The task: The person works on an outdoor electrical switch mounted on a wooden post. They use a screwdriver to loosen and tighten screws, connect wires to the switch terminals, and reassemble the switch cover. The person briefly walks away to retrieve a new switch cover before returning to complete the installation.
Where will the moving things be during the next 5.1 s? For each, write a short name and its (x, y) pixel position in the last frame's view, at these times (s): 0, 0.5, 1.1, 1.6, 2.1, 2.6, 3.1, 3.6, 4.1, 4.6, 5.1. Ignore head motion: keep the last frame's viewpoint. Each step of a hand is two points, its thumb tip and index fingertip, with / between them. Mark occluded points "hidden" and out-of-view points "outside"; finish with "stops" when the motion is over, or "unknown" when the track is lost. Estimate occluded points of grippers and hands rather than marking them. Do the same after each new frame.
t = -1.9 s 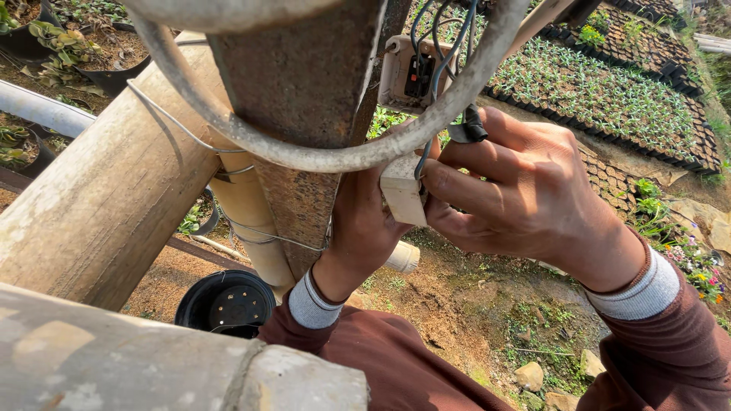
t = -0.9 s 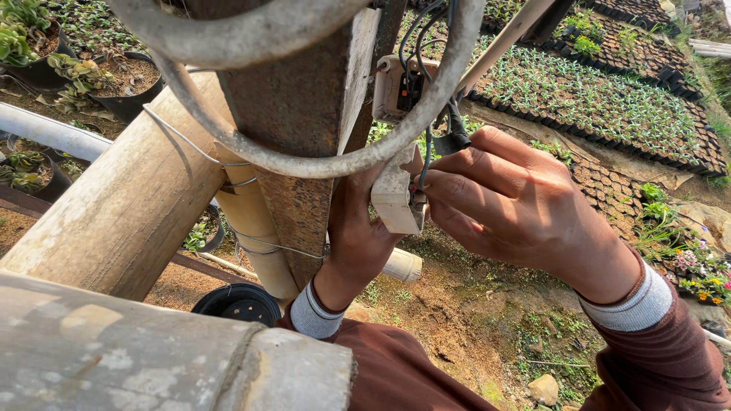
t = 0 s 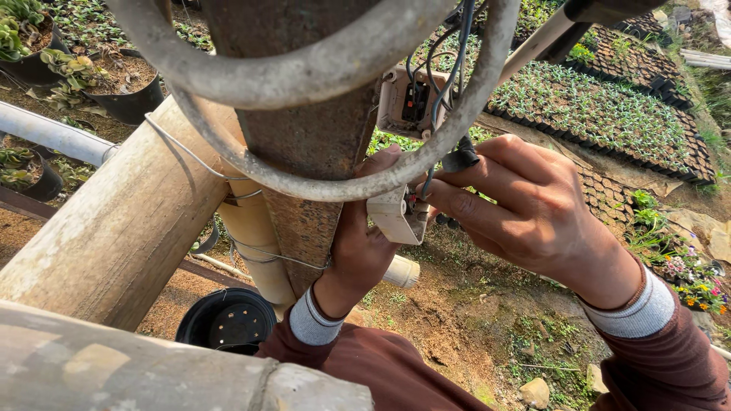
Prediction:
white plastic switch cover: (397, 215) (401, 219) (399, 221) (395, 212) (393, 206) (396, 207) (384, 200) (379, 193) (369, 188) (394, 197) (399, 196)
dark blue-grey electrical wire: (431, 174) (435, 181) (437, 180) (433, 165) (427, 154) (426, 156) (415, 149) (415, 130) (409, 185) (475, 107) (482, 22)
left hand: (428, 219)/(388, 154) (430, 222)/(396, 157) (426, 220)/(396, 159) (427, 216)/(386, 152) (426, 216)/(383, 158) (429, 220)/(383, 162) (433, 218)/(388, 161) (419, 216)/(376, 151) (429, 218)/(383, 147) (441, 224)/(394, 155) (446, 222)/(404, 156)
right hand: (447, 209)/(431, 188) (451, 211)/(434, 191) (451, 220)/(416, 197) (449, 213)/(420, 196) (438, 208)/(431, 187) (442, 206)/(438, 188) (443, 198)/(425, 176) (448, 204)/(405, 178) (432, 194)/(390, 186) (439, 179)/(426, 161) (457, 183)/(443, 159)

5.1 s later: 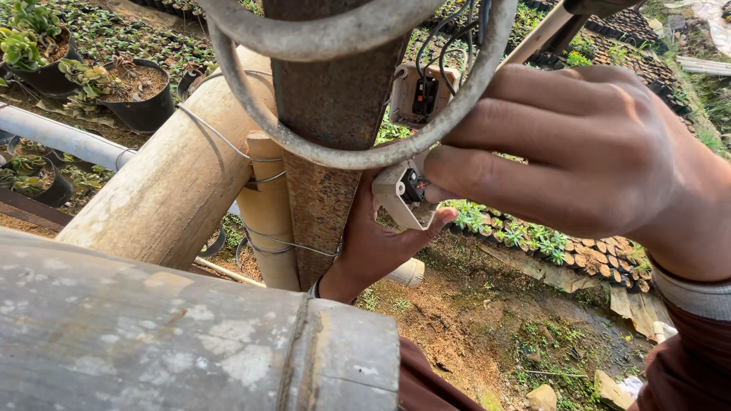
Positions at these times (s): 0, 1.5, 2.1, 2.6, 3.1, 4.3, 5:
dark blue-grey electrical wire: (482, 23) hidden hidden (461, 41) (469, 36) hidden hidden
left hand: (450, 221)/(407, 157) (417, 237)/(384, 152) (416, 245)/(381, 155) (422, 245)/(381, 142) (428, 249)/(381, 142) (444, 251)/(401, 154) (448, 251)/(411, 150)
right hand: (461, 176)/(446, 153) (453, 185)/(436, 159) (447, 189)/(433, 162) (441, 189)/(431, 162) (454, 184)/(421, 158) (459, 187)/(432, 169) (447, 185)/(444, 169)

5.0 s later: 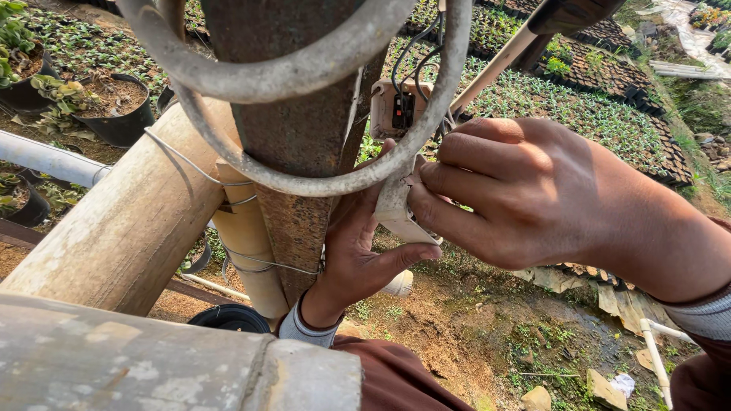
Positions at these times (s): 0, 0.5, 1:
white plastic switch cover: (399, 208) (394, 206) (383, 200)
left hand: (436, 260)/(395, 160) (430, 258)/(389, 165) (418, 254)/(374, 166)

